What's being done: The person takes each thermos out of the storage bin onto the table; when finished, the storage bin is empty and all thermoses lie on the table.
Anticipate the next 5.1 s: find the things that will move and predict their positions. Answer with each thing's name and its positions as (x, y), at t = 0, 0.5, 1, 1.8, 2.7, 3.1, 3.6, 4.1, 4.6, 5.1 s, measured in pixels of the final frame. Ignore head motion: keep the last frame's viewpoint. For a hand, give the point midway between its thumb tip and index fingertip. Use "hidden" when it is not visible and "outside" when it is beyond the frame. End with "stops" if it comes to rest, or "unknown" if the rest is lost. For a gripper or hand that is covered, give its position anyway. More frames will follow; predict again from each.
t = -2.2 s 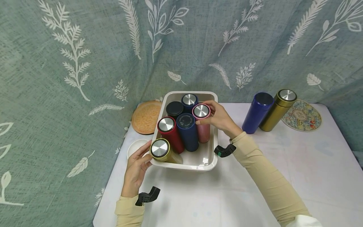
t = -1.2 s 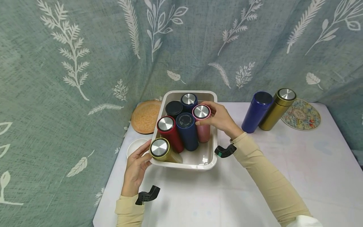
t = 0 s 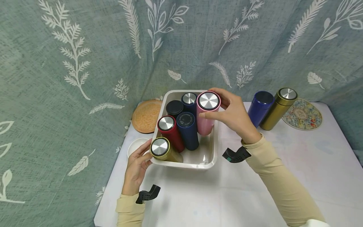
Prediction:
pink thermos: (207, 113) (210, 110) (213, 105) (237, 100) (236, 115) (234, 118) (235, 115) stops
right hand: (197, 103) (203, 100) (210, 93) (232, 87) (228, 99) (227, 103) (229, 103) (228, 101) (228, 100) (228, 98)

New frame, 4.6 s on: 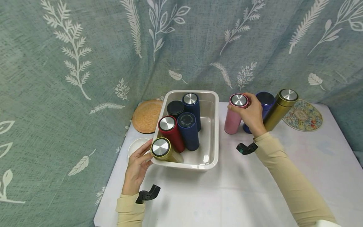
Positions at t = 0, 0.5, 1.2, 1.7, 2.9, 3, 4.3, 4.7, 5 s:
right hand: (229, 100) (229, 99) (230, 97) (227, 96) (201, 113) (200, 113) (183, 121) (181, 122) (180, 123)

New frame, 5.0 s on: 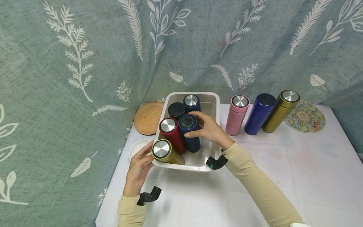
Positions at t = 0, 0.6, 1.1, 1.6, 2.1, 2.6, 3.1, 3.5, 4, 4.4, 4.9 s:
matte navy thermos with printed black end: (190, 133) (192, 132) (192, 132) (193, 132) (194, 133) (196, 132) (197, 130) (200, 127) (205, 130) (215, 129) (228, 126)
right hand: (181, 124) (181, 124) (181, 125) (181, 124) (182, 124) (184, 122) (185, 121) (188, 121) (195, 122) (207, 121) (221, 116)

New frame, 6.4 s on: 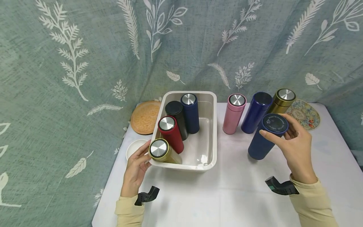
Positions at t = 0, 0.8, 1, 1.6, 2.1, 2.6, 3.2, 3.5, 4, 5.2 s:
matte navy thermos with printed black end: (266, 137) (280, 134) (281, 133) (283, 130) stops
right hand: (262, 123) (279, 123) (282, 121) (283, 117) (283, 117) (287, 116) (276, 110) (267, 109) (238, 111) (188, 133)

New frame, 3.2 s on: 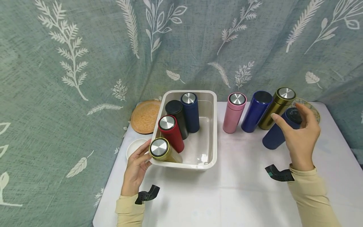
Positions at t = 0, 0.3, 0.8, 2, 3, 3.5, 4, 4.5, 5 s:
right hand: (276, 109) (267, 108) (238, 110) (188, 132) (160, 152) (154, 151) (149, 151) stops

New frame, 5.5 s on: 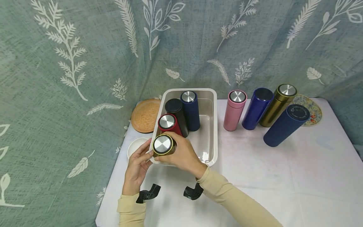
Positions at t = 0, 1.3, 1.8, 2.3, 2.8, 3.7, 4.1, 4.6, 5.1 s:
gold thermos with silver lid: (165, 146) (175, 138) (184, 132) (203, 125) (226, 116) (254, 116) (256, 123) (259, 127) (260, 128)
right hand: (151, 148) (160, 137) (168, 131) (188, 123) (218, 107) (247, 101) (250, 107) (252, 112) (254, 113)

